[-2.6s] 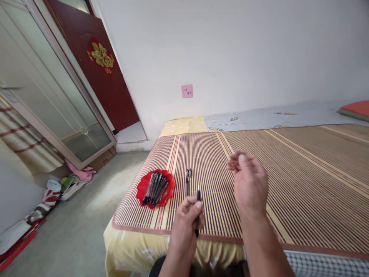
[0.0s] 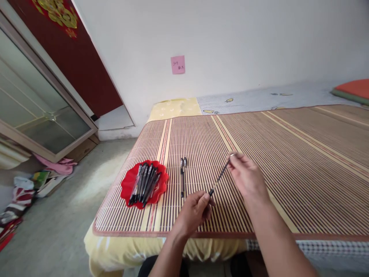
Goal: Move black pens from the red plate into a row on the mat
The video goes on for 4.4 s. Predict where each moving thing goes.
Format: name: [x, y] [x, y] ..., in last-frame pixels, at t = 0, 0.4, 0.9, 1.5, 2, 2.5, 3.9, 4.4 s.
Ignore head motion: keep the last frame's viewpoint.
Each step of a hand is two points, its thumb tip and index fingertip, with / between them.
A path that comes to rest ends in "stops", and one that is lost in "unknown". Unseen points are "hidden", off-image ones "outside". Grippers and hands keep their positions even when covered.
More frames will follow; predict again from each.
black pen: [204, 205] [191, 192] [194, 199] [191, 194] [190, 188] [183, 184] [188, 182] [188, 181]
thin pen refill: [221, 174] [206, 176] [205, 183] [203, 180] [193, 188] [190, 187] [194, 188] [193, 185]
left hand: [211, 191]/[214, 206] [203, 185]/[201, 189] [202, 187]/[202, 195] [201, 185]/[201, 192] [194, 183]/[201, 183] [181, 184]/[183, 178] [195, 202]/[198, 189] [192, 198]/[200, 194]
right hand: [230, 156]/[231, 155] [213, 161]/[213, 159] [210, 168]/[207, 166] [205, 168]/[202, 168] [190, 181]/[190, 183] [189, 171]/[192, 175] [196, 177]/[191, 170] [194, 176]/[190, 170]

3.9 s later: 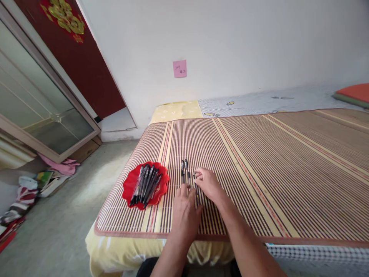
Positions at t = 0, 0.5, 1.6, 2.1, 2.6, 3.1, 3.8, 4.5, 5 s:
thin pen refill: [195, 190] [194, 187] [194, 186] [192, 186] stops
left hand: [196, 204]/[198, 191] [193, 200]/[201, 196] [180, 192]/[184, 186] [180, 195]/[184, 188] [189, 198]/[191, 186] [193, 199]/[193, 186] [189, 198]/[193, 190] [187, 199]/[194, 188] [189, 198]/[193, 191]

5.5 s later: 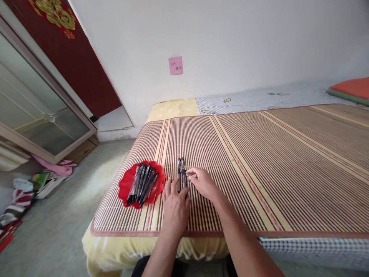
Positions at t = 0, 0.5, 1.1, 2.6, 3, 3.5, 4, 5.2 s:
black pen: hidden hidden hidden [141, 183] [196, 171] [195, 175] [184, 188] [161, 175]
pen cap: hidden hidden hidden hidden [202, 154] [202, 165] hidden [189, 161]
left hand: [185, 197]/[189, 189] [183, 197]/[190, 190] [183, 197]/[190, 188] [153, 184]/[149, 190] [203, 170]/[192, 173] [202, 172]/[197, 180] [191, 177]/[186, 185] [164, 166]/[164, 172]
right hand: [190, 177]/[183, 174] [194, 173]/[185, 166] [195, 175]/[185, 167] [223, 150]/[221, 158] [207, 154]/[198, 156] [199, 159]/[201, 165] unknown

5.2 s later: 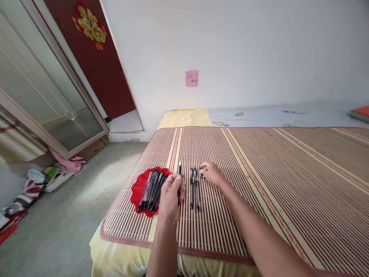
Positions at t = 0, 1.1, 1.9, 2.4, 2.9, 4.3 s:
black pen: [179, 184] [184, 185] [202, 189] [210, 191] [210, 198] [214, 205]
left hand: [184, 174]/[181, 180] [188, 175]/[184, 181] [211, 185]/[203, 185] [219, 185]/[209, 187] [217, 185]/[212, 194] [220, 191]/[219, 203]
right hand: [202, 171]/[199, 168] [200, 170]/[198, 170] [208, 171]/[208, 174] [216, 173]/[212, 173] [215, 176]/[210, 177] [234, 169]/[233, 166]

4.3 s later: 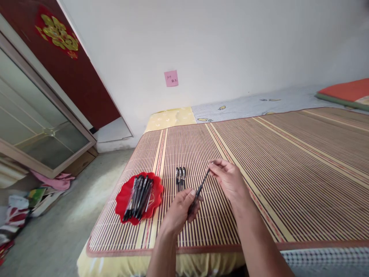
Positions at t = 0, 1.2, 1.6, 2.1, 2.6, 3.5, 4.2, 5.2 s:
black pen: [193, 203] [180, 191] [185, 193] [179, 190] [185, 191] [186, 191] [187, 190] [188, 194]
thin pen refill: [204, 180] [193, 180] [197, 186] [193, 199] [190, 194] stops
left hand: [197, 189]/[200, 199] [193, 185]/[189, 189] [188, 182]/[192, 191] [182, 191]/[184, 189] [188, 203]/[192, 198] [191, 208]/[191, 198] [190, 207]/[191, 198] [186, 201]/[188, 193]
right hand: [209, 165]/[210, 162] [199, 165]/[198, 166] [189, 172]/[192, 173] [192, 180]/[195, 182] [193, 181]/[195, 184] [192, 185]/[188, 181] stops

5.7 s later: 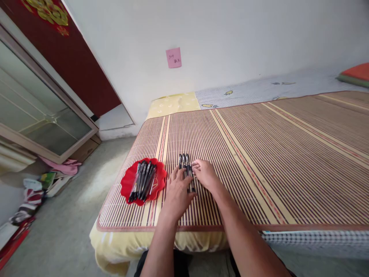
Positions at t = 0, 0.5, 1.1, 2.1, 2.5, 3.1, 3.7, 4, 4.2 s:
black pen: hidden hidden hidden hidden [139, 177] [156, 168] [187, 176] [168, 171] [164, 171]
pen cap: hidden hidden hidden hidden hidden [157, 154] [212, 145] [214, 146] [202, 151]
left hand: [192, 192]/[195, 180] [191, 193]/[193, 182] [193, 193]/[196, 182] [191, 187]/[195, 182] [145, 174]/[145, 172] [157, 168]/[156, 171] [192, 170]/[190, 174] [172, 165]/[171, 164] [167, 164]/[167, 162]
right hand: [194, 168]/[189, 166] [194, 168]/[189, 165] [194, 168]/[189, 166] [196, 166]/[191, 165] [204, 152]/[204, 154] [200, 151]/[197, 152] [210, 144]/[209, 148] [215, 144]/[217, 145] [200, 151]/[201, 151]

